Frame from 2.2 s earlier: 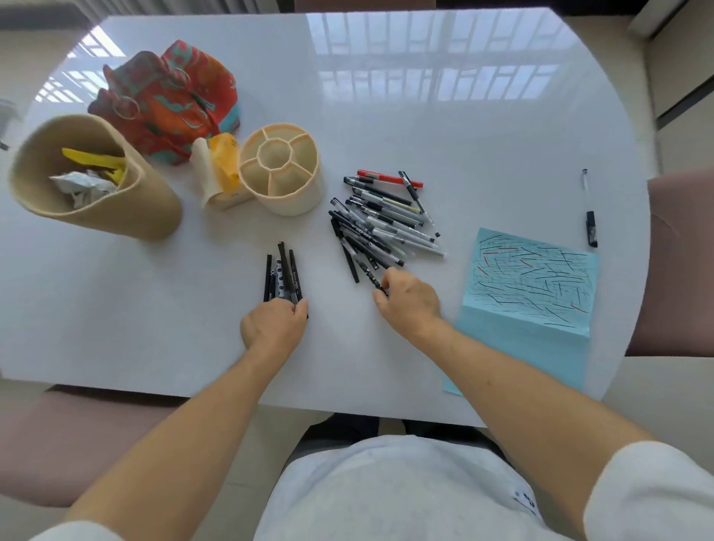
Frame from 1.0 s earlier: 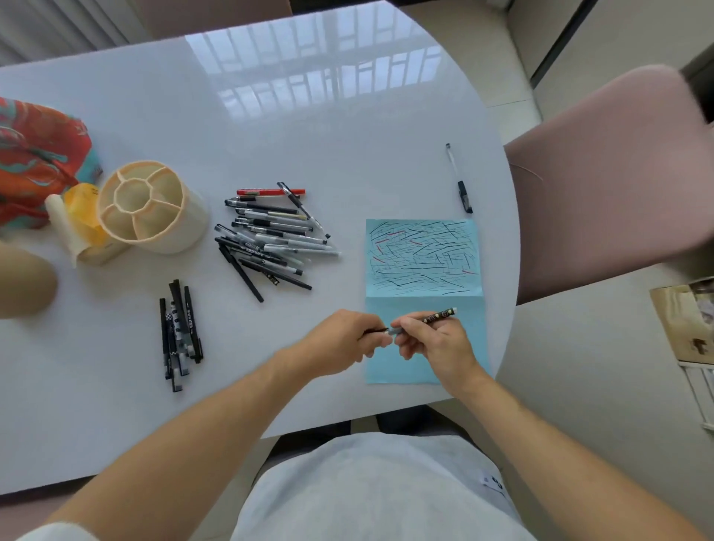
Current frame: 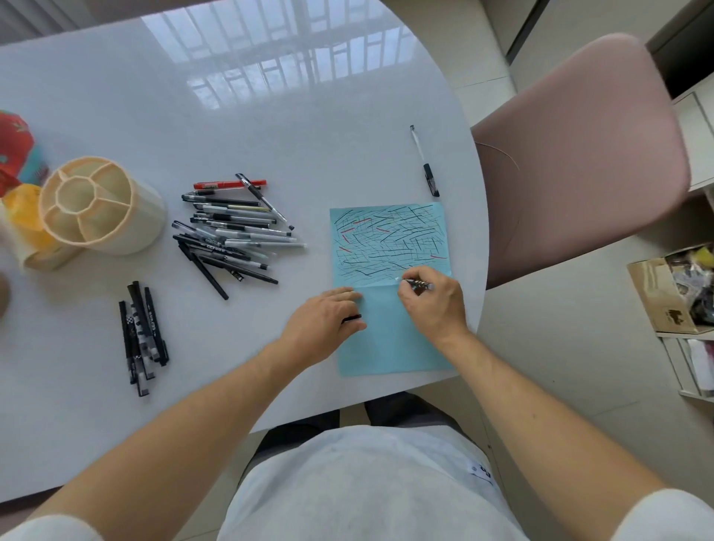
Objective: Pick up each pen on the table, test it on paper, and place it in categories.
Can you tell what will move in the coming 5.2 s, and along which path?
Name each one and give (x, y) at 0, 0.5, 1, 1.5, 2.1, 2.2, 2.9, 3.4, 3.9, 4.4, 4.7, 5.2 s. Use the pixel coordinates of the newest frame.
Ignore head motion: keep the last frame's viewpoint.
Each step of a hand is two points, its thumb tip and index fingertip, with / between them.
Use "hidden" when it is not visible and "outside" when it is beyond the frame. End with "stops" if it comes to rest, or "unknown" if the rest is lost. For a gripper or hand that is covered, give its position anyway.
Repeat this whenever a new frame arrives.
black pen with white pattern: (417, 284) (417, 295) (376, 295) (228, 278) (146, 302) (149, 309) stops
matte black pen: (247, 272) (247, 272) (247, 272) (247, 272) (236, 274) (255, 278) (393, 301) (439, 273) (440, 278) (403, 285) (373, 285) (210, 279)
left hand: (363, 322)/(352, 323) (362, 316)/(355, 312) (349, 311)/(338, 318) (229, 301)/(228, 309) (173, 328)/(150, 334) (173, 328)/(151, 333) (357, 316)/(355, 321) (368, 318)/(361, 316) (361, 320)/(356, 321) (351, 305)/(351, 305) (340, 306)/(341, 306) (207, 309)/(208, 329)
right hand: (406, 283)/(404, 282) (400, 295)/(398, 296) (365, 297)/(365, 299) (281, 278)/(286, 272) (272, 277)/(272, 275) (286, 278)/(284, 274) (373, 301)/(369, 311) (425, 269)/(415, 273) (427, 278)/(423, 280) (390, 288)/(390, 288) (353, 292)/(350, 294) (250, 291)/(254, 286)

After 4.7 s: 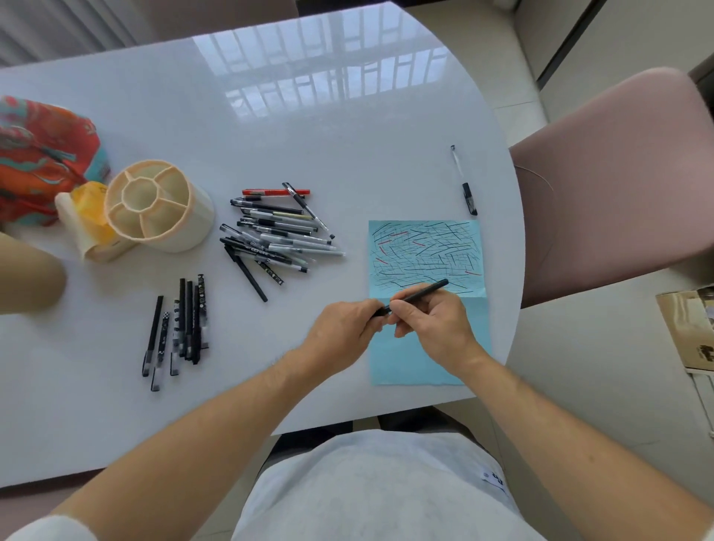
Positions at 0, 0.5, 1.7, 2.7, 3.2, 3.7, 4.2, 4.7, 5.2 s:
matte black pen: (413, 297) (253, 281) (203, 318) stops
matte black pen: (247, 273) (247, 273) (355, 316) (501, 286) (490, 297) (456, 301) (401, 302) (249, 300) (203, 316)
left hand: (380, 315)/(379, 316) (250, 309)/(248, 329) (326, 316)/(328, 293) (390, 312)/(386, 310) (402, 314)/(395, 314) (401, 312)/(401, 310) (363, 317)/(364, 323) (243, 324)/(244, 338) (210, 340)/(196, 372)
right hand: (394, 302)/(392, 304) (291, 295)/(295, 290) (388, 322)/(393, 318) (494, 285)/(488, 282) (481, 295)/(476, 297) (450, 300)/(449, 302) (387, 303)/(387, 310) (314, 284)/(317, 283) (300, 272)/(302, 269)

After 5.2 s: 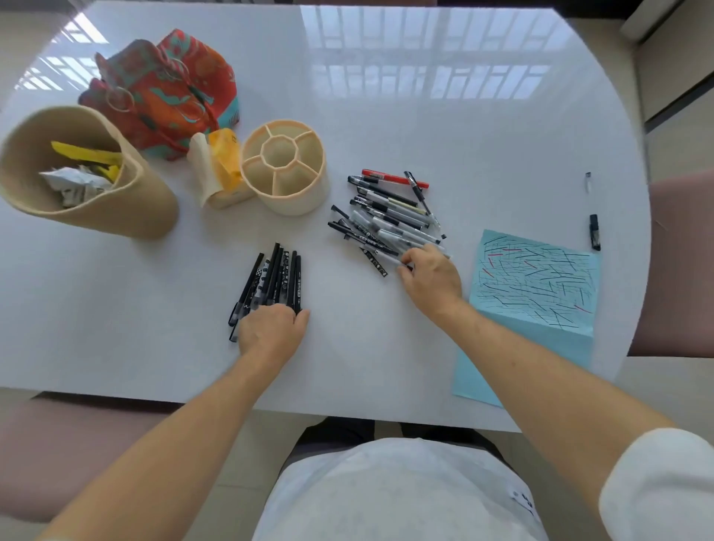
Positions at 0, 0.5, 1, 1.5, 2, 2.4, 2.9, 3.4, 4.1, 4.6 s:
white pen with black cap: (388, 257) (428, 299) (595, 342) (591, 316) (608, 312) (564, 333) (528, 327) (425, 299) (302, 277) (303, 284)
gray pen: hidden hidden hidden hidden hidden (400, 240) (400, 240) (400, 240) (409, 247) (479, 332)
left hand: (302, 309)/(283, 336) (405, 293)/(412, 270) (488, 330)/(483, 337) (496, 342)/(487, 345) (493, 338)/(487, 342) (504, 329)/(503, 329) (491, 330)/(487, 331) (408, 317)/(408, 328) (322, 305)/(300, 323) (445, 336)/(446, 336)
right hand: (403, 264)/(403, 262) (452, 317)/(457, 315) (574, 334)/(564, 340) (577, 314)/(578, 314) (594, 310)/(593, 310) (553, 333)/(554, 334) (524, 327)/(525, 328) (432, 296)/(433, 298) (432, 260)/(432, 259) (484, 334)/(487, 329)

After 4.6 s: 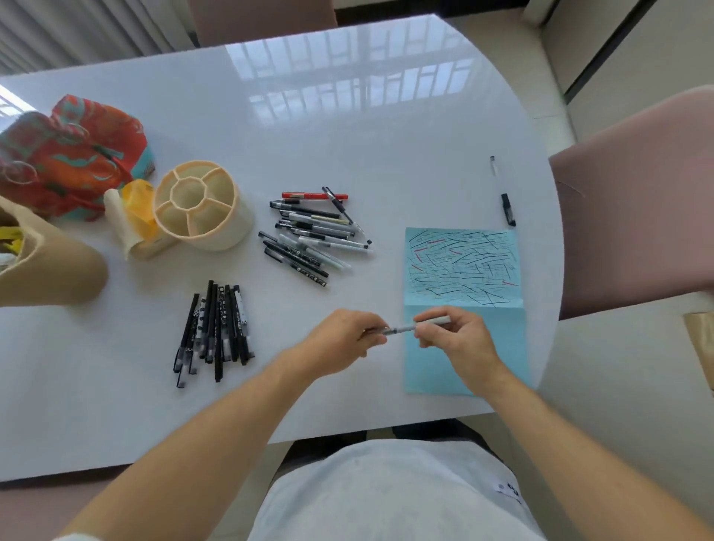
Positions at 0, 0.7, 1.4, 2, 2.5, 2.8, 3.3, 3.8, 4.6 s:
gray pen: (411, 327) (560, 300) (566, 306) (461, 314) (381, 315) (276, 299) (251, 311) stops
translucent white pen: hidden hidden hidden hidden hidden hidden (331, 259) (376, 275) (536, 306)
left hand: (382, 338)/(384, 337) (442, 344)/(438, 338) (438, 345)/(434, 340) (425, 328)/(419, 321) (365, 335)/(360, 335) (282, 326)/(272, 326) (265, 330)/(234, 330) (348, 287)/(346, 257) (420, 317)/(417, 319)
right hand: (414, 328)/(415, 323) (546, 295)/(542, 293) (553, 303)/(548, 305) (455, 314)/(452, 313) (376, 316)/(376, 318) (351, 271)/(350, 270) (353, 269)/(360, 268) (414, 291)/(413, 289) (514, 303)/(503, 307)

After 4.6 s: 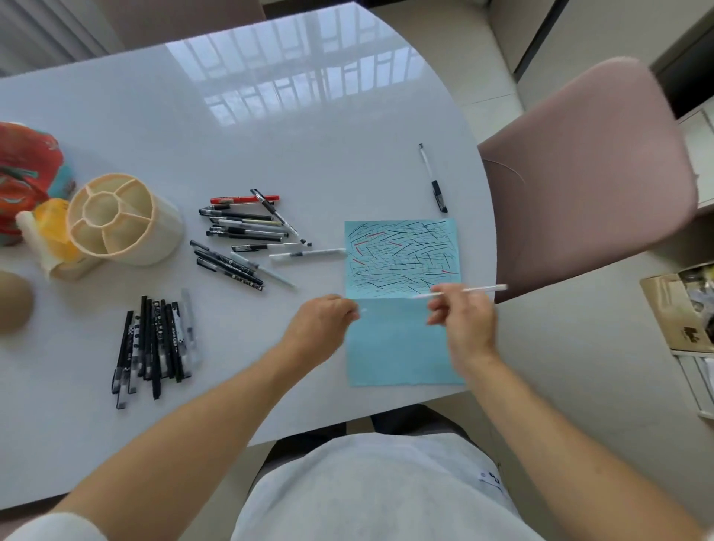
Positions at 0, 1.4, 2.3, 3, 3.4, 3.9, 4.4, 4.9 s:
translucent white pen: (460, 291) (401, 298) (426, 187) (417, 185) stops
white pen with gray grip and clear cap: (309, 254) (309, 254) (309, 254) (302, 257) (351, 295) (416, 309) (406, 293) (413, 293)
left hand: (353, 313)/(352, 315) (363, 314)/(362, 313) (308, 316)/(311, 301) (284, 326)/(290, 317) (307, 301)/(304, 269) (371, 320)/(370, 321) (363, 329)/(361, 330) (363, 331)/(361, 332)
right hand: (442, 290)/(431, 295) (389, 300)/(388, 303) (424, 202)/(418, 177) (329, 258)/(333, 255) (369, 294)/(371, 290) (400, 305)/(392, 314) (393, 294)/(393, 293) (401, 297)/(403, 299)

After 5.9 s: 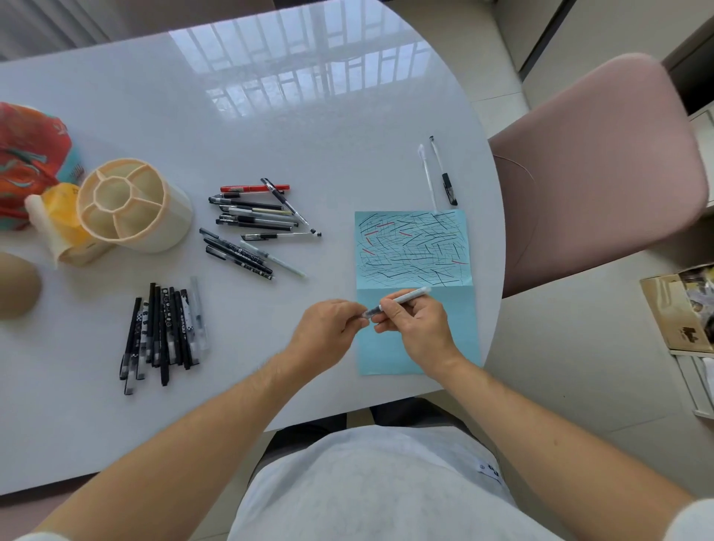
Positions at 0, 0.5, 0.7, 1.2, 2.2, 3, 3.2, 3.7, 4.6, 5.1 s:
white pen with gray grip and clear cap: (396, 302) (321, 299) (279, 294) (265, 299) (211, 320) stops
pale green pen: (276, 260) (276, 260) (276, 260) (276, 260) (366, 293) (470, 280) (435, 286) (439, 281) (418, 290) (331, 288)
left hand: (363, 318)/(360, 322) (297, 331)/(298, 340) (266, 328)/(272, 323) (256, 330)/(255, 330) (269, 309)/(256, 309) (372, 319)/(368, 321) (384, 324)/(379, 324) (380, 317)/(376, 319) (373, 310)/(371, 310) (300, 316)/(301, 321)
right hand: (385, 301)/(384, 306) (313, 302)/(312, 308) (294, 300)/(293, 297) (265, 288)/(266, 301) (366, 297)/(371, 294) (455, 278)/(448, 279) (424, 285)/(418, 282) (428, 283)/(424, 287) (402, 293)/(402, 297) (316, 292)/(316, 297)

